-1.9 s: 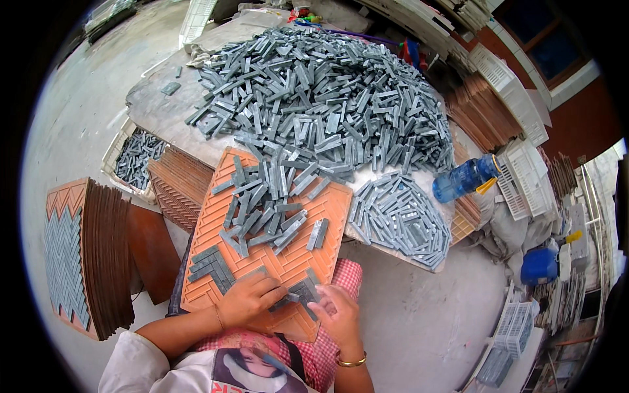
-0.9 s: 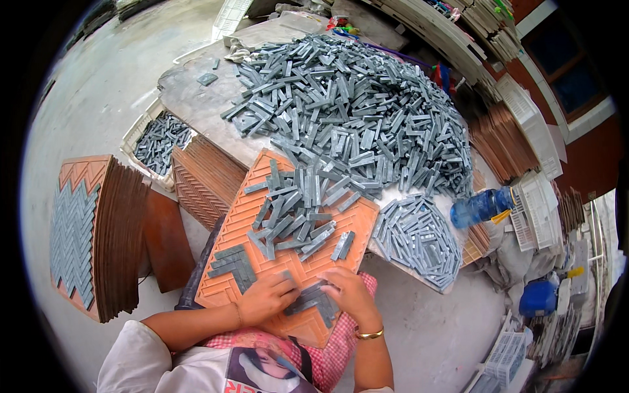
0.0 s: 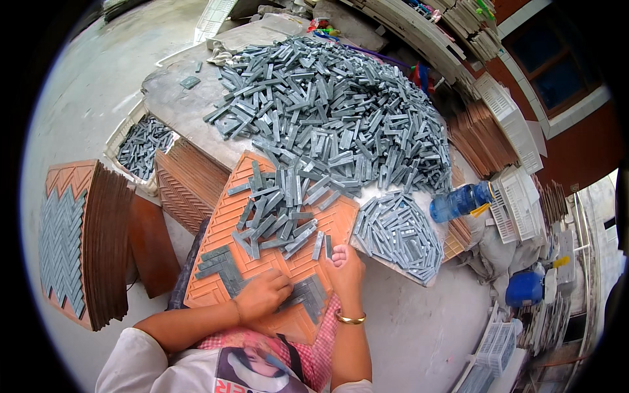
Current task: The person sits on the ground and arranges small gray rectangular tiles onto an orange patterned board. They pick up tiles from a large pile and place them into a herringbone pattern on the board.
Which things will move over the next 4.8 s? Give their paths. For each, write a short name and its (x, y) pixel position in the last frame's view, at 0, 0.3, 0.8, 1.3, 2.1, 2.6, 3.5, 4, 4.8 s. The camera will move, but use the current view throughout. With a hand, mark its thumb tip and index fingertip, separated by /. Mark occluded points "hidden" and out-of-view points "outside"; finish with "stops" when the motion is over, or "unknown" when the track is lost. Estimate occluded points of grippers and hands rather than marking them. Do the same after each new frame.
gray rectangular tile: (328, 247) (322, 278) (319, 275) (322, 274) (321, 274) (321, 274) hidden hidden hidden
gray rectangular tile: (317, 246) (317, 246) (317, 246) (317, 246) (317, 242) (326, 266) hidden hidden hidden
gray rectangular tile: hidden hidden hidden hidden hidden hidden (307, 248) (330, 262) (328, 258)
left hand: (283, 299)/(289, 290) (282, 300)/(289, 290) (283, 297)/(287, 289) (283, 299)/(289, 290) (282, 298)/(288, 290) (284, 299)/(289, 291) (291, 258)/(289, 248) (291, 265)/(295, 252) (301, 269)/(300, 258)
right hand: (326, 259)/(335, 249) (325, 291)/(329, 281) (322, 271)/(329, 268) (321, 280)/(327, 275) (314, 252)/(324, 247) (331, 275)/(333, 271) (320, 252)/(317, 242) (332, 276)/(336, 269) (333, 267)/(335, 263)

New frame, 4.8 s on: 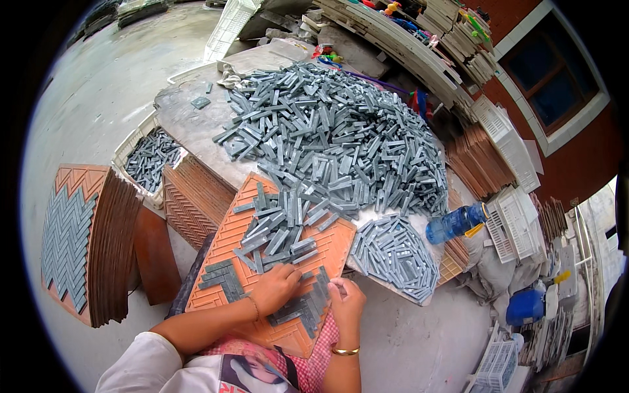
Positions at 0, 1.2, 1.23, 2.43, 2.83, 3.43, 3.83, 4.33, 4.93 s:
left hand: (299, 286)/(298, 275) (296, 291)/(294, 280) (295, 292)/(293, 281) (297, 288)/(289, 278) (297, 281)/(289, 271) (298, 293)/(290, 288) (303, 291)/(289, 286) (295, 295)/(292, 289) (293, 248)/(292, 241)
right hand: (330, 285)/(333, 281) (315, 284)/(319, 274) (317, 285)/(321, 276) (333, 307)/(338, 304) (336, 308)/(338, 306) (333, 311)/(335, 308) (331, 311)/(334, 309) (330, 311)/(333, 309) (334, 315)/(336, 313)

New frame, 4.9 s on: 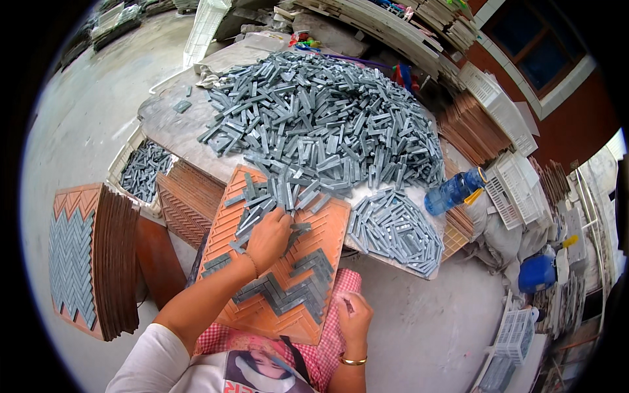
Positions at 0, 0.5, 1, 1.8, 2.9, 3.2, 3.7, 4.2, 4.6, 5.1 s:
gray rectangular tile: (301, 227) (301, 227) (301, 227) (301, 227) (292, 248) (296, 246) (282, 264) (281, 264) (283, 267) hidden
left hand: (289, 235)/(288, 228) (293, 286)/(290, 280) (282, 276)/(284, 269) (273, 248)/(272, 235) (270, 302)/(274, 292) (268, 303)/(271, 297) (265, 299)/(267, 293) (266, 301)/(269, 293) (271, 292)/(274, 282) (258, 245)/(261, 234)
right hand: (339, 299)/(341, 296) (340, 301)/(342, 298) (326, 285)/(329, 280) (289, 283)/(293, 272) (297, 257)/(304, 252) (295, 259)/(307, 250) (291, 272)/(295, 263) (286, 268)/(283, 254) (290, 250)/(293, 237) (288, 248)/(290, 239)

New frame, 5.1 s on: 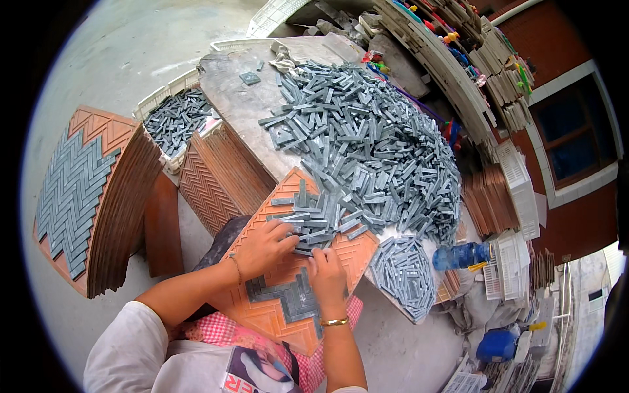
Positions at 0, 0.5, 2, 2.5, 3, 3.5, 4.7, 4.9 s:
left hand: (285, 251)/(293, 241) (305, 276)/(307, 263) (267, 262)/(272, 258) (260, 262)/(265, 256) (284, 255)/(300, 230) (328, 219)/(344, 200) (287, 276)/(292, 266) (287, 276)/(292, 266)
right hand: (309, 261)/(315, 254) (309, 289)/(314, 283) (307, 272)/(313, 260) (309, 273)/(310, 257) (311, 259)/(315, 240) (346, 219)/(355, 202) (339, 269)/(339, 265) (334, 268)/(335, 263)

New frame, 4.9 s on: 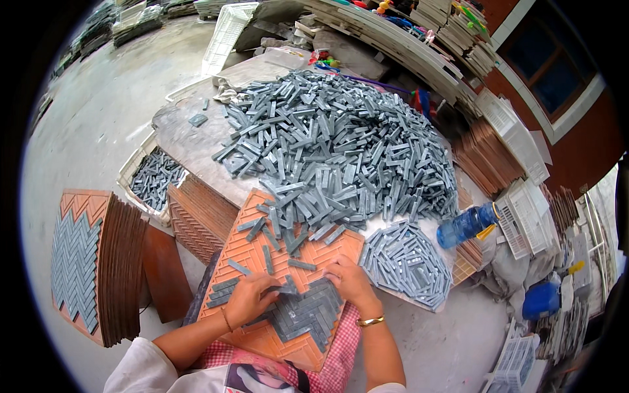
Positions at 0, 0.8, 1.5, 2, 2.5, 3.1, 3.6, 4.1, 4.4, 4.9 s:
gray rectangular tile: (281, 290) (275, 286) (281, 274) hidden hidden hidden hidden hidden hidden hidden
gray rectangular tile: hidden hidden hidden (302, 243) (302, 243) (304, 239) (307, 236) (309, 260) (306, 258) hidden
left hand: (277, 296)/(279, 285) (272, 294)/(271, 282) (277, 284)/(277, 272) (283, 269)/(287, 255) (262, 276)/(263, 271) (287, 274)/(284, 267) (293, 260)/(291, 248) (292, 258)/(290, 249) stops
right hand: (326, 276)/(326, 271) (300, 283)/(306, 275) (303, 270)/(300, 258) (312, 280)/(316, 273) (308, 275)/(313, 270) (300, 254)/(308, 245) (302, 244)/(314, 240) (310, 267)/(316, 262) (309, 257)/(313, 251) (305, 237)/(318, 231)

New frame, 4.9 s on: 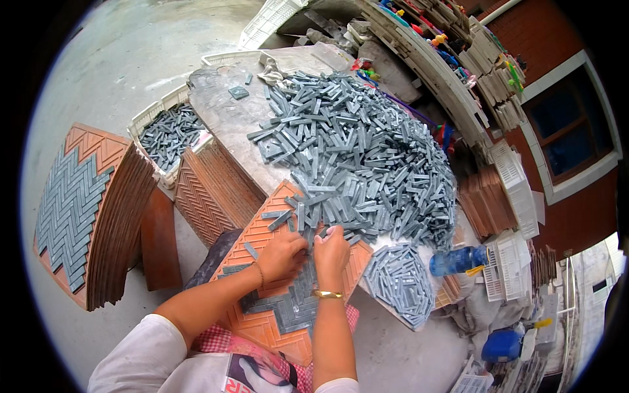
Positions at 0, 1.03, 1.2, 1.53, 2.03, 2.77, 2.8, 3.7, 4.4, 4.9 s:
gray rectangular tile: (323, 233) (324, 253) (320, 251) hidden hidden hidden hidden hidden hidden hidden
gray rectangular tile: hidden hidden hidden hidden (346, 242) (348, 238) (347, 238) (342, 279) (342, 286) hidden
gray rectangular tile: hidden hidden hidden hidden hidden hidden hidden hidden (334, 255) (325, 271)
left hand: (303, 255)/(303, 250) (303, 257)/(303, 254) (302, 257)/(302, 253) (304, 257)/(305, 252) (311, 266)/(322, 252) (311, 264)/(323, 252) (311, 264)/(322, 252) (327, 260)/(331, 240) (323, 255)/(332, 249) (318, 275)/(324, 266)
right hand: (316, 237)/(330, 234) (324, 264)/(328, 259) (323, 259)/(326, 255) (333, 254)/(334, 251) (328, 278)/(335, 278) (333, 246)/(356, 231) (333, 246)/(355, 231) (344, 282)/(350, 276) (338, 288)/(340, 285) (331, 272)/(333, 267)

